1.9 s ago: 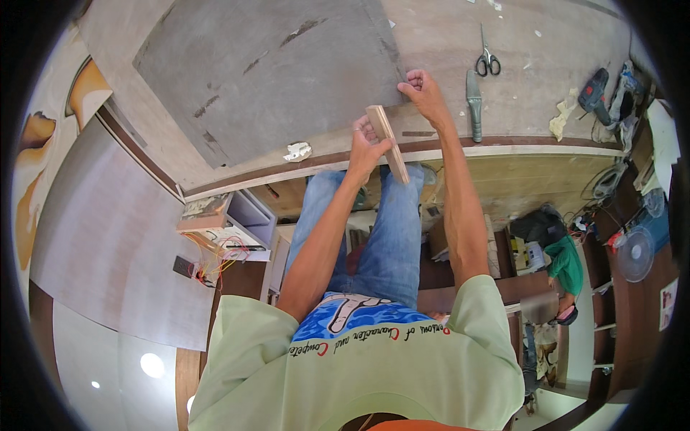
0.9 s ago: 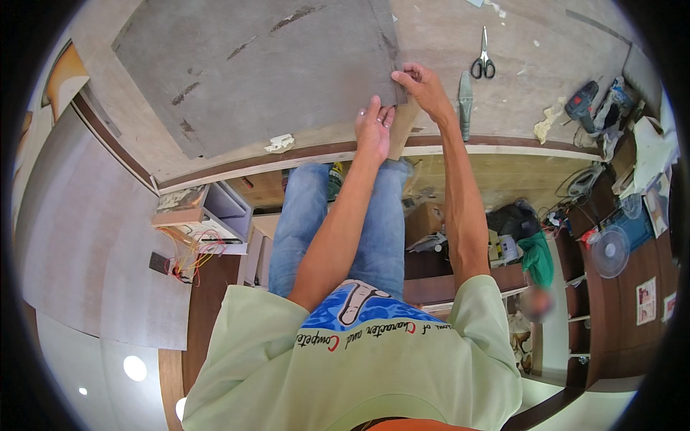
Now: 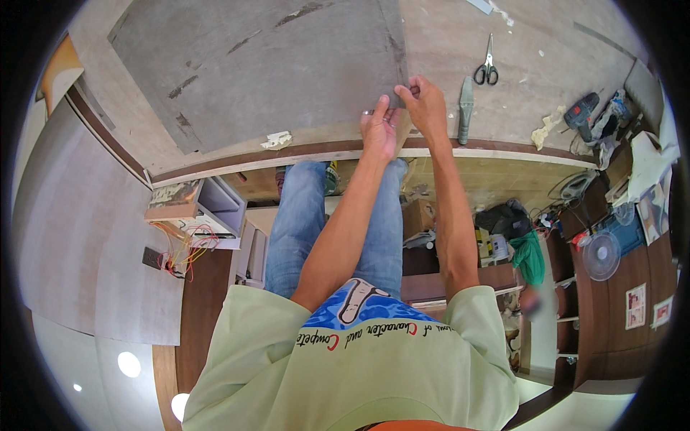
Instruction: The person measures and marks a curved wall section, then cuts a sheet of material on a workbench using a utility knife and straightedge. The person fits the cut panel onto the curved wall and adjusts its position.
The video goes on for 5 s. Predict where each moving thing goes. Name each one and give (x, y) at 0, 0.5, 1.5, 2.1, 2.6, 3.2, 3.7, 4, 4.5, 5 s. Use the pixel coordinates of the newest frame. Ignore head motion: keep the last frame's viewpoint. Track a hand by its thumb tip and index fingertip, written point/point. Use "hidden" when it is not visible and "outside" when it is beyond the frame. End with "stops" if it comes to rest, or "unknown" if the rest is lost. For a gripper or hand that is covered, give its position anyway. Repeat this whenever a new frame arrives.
large gray laminate sheet: (261, 61) (257, 64) outside (180, 17) (207, 20) (195, 44) stops
wooden straightedge block: (403, 131) (403, 131) (403, 131) (403, 131) (399, 119) (269, 72) (256, 68) stops
left hand: (385, 97)/(380, 94) (383, 99)/(379, 92) (358, 102)/(366, 91) (247, 81)/(249, 80) (242, 59)/(240, 63) (245, 71)/(232, 70) (254, 67)/(246, 55) (262, 65)/(248, 53) stops
right hand: (397, 88)/(407, 90) (395, 73)/(403, 72) (400, 5)/(393, 2) outside (392, 123)/(426, 117) (295, 90)/(298, 59) (285, 84)/(284, 54) (283, 85)/(283, 55) stops

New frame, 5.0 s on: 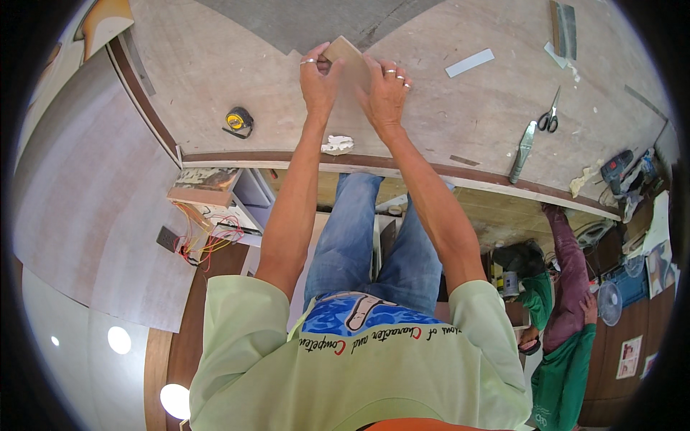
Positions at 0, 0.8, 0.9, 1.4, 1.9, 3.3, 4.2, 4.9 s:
wooden straightedge block: (348, 62) (350, 62) (350, 63) (351, 63) (359, 67) (366, 69) (366, 68) (372, 76)
left hand: (343, 62)/(328, 46) (345, 62)/(329, 45) (345, 61)/(329, 45) (344, 61)/(329, 46) (320, 40)/(313, 33) (318, 20)/(316, 12) stops
right hand: (356, 86)/(367, 57) (356, 85)/(368, 56) (357, 85)/(369, 56) (357, 84)/(368, 56) (369, 89)/(386, 63) (372, 98)/(380, 67) (374, 97)/(381, 66) (460, 123)/(483, 113)

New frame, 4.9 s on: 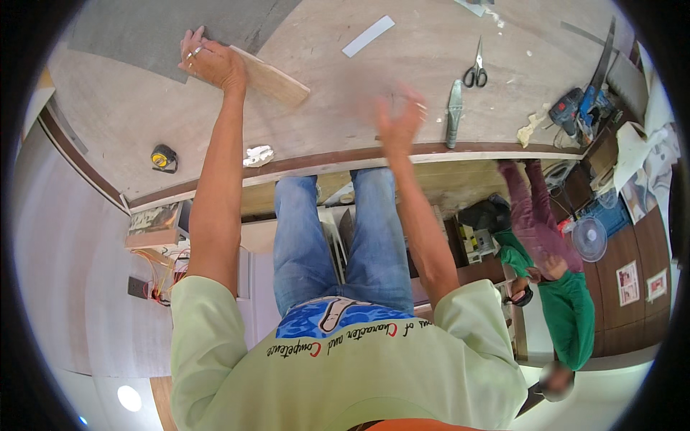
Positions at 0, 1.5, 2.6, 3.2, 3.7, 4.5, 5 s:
gray-green utility knife: (454, 113) (273, 61) (276, 62) (279, 66) (276, 62) stops
right hand: (375, 101)/(398, 84) (294, 77)/(304, 70) (297, 77)/(305, 69) (300, 82)/(306, 72) (294, 76)/(304, 68) (299, 81)/(307, 73) (295, 75)/(305, 67)

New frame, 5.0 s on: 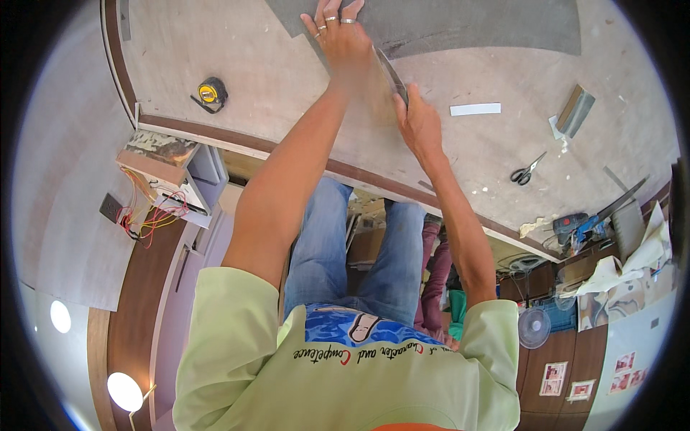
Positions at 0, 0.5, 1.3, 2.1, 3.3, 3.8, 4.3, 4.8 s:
large gray laminate sheet: (444, 22) (444, 22) (444, 22) (444, 22) (444, 22) (444, 22) (444, 22) outside
wooden straightedge block: (376, 88) (377, 92) (377, 90) (375, 90) (377, 93) (381, 97) (379, 79) (448, 136)
gray-green utility knife: (396, 81) (394, 80) (397, 78) (394, 80) (396, 83) (458, 130) (460, 151) (460, 151)
left hand: (351, 20)/(357, 2) (353, 19)/(359, 2) (352, 20)/(359, 2) (352, 20)/(360, 2) (353, 18)/(359, 1) (354, 15)/outside (303, 44)/(294, 34) (323, 37)/(317, 38)
right hand: (396, 98)/(407, 95) (395, 99)/(405, 93) (396, 95)/(407, 88) (394, 99)/(405, 90) (396, 102)/(406, 94) (451, 143)/(465, 135) (376, 108)/(404, 90) (405, 130)/(433, 126)

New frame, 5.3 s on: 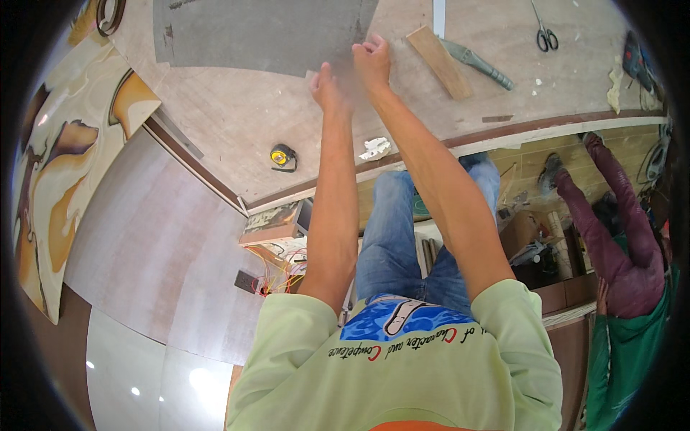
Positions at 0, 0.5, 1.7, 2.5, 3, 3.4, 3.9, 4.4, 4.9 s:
left hand: (325, 63)/(322, 67) (340, 66)/(329, 69) (355, 61)/(347, 53) (360, 59)/(354, 50) (354, 51)/(358, 41) (355, 54)/(356, 45) (358, 54)/(356, 45) (360, 54)/(357, 44) (356, 59)/(358, 49)
right hand: (355, 44)/(373, 39) (357, 44)/(367, 53) (374, 39)/(383, 51) (381, 33)/(385, 38) (381, 32)/(389, 42) (382, 35)/(393, 46) (387, 34)/(392, 47) (388, 36)/(393, 50) (407, 47)/(408, 55)

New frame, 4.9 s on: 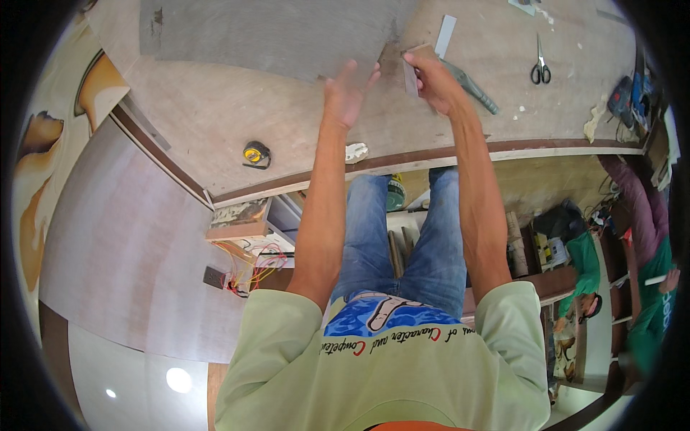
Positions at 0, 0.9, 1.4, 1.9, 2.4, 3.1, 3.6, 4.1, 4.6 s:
large gray laminate sheet: (270, 32) hidden hidden hidden (280, 363) (309, 329) (302, 335) (308, 309) (320, 281)
narrow gray laminate strip: (410, 75) (414, 117) (414, 117) (414, 117) (414, 117) hidden hidden hidden hidden
left hand: (354, 64)/(355, 53) (196, 198)/(250, 102) (431, 222)/(463, 118) (425, 217)/(435, 183) (358, 272)/(349, 261) (370, 272)/(368, 268) (358, 278)/(352, 273) (357, 270)/(355, 261) (369, 254)/(368, 249)

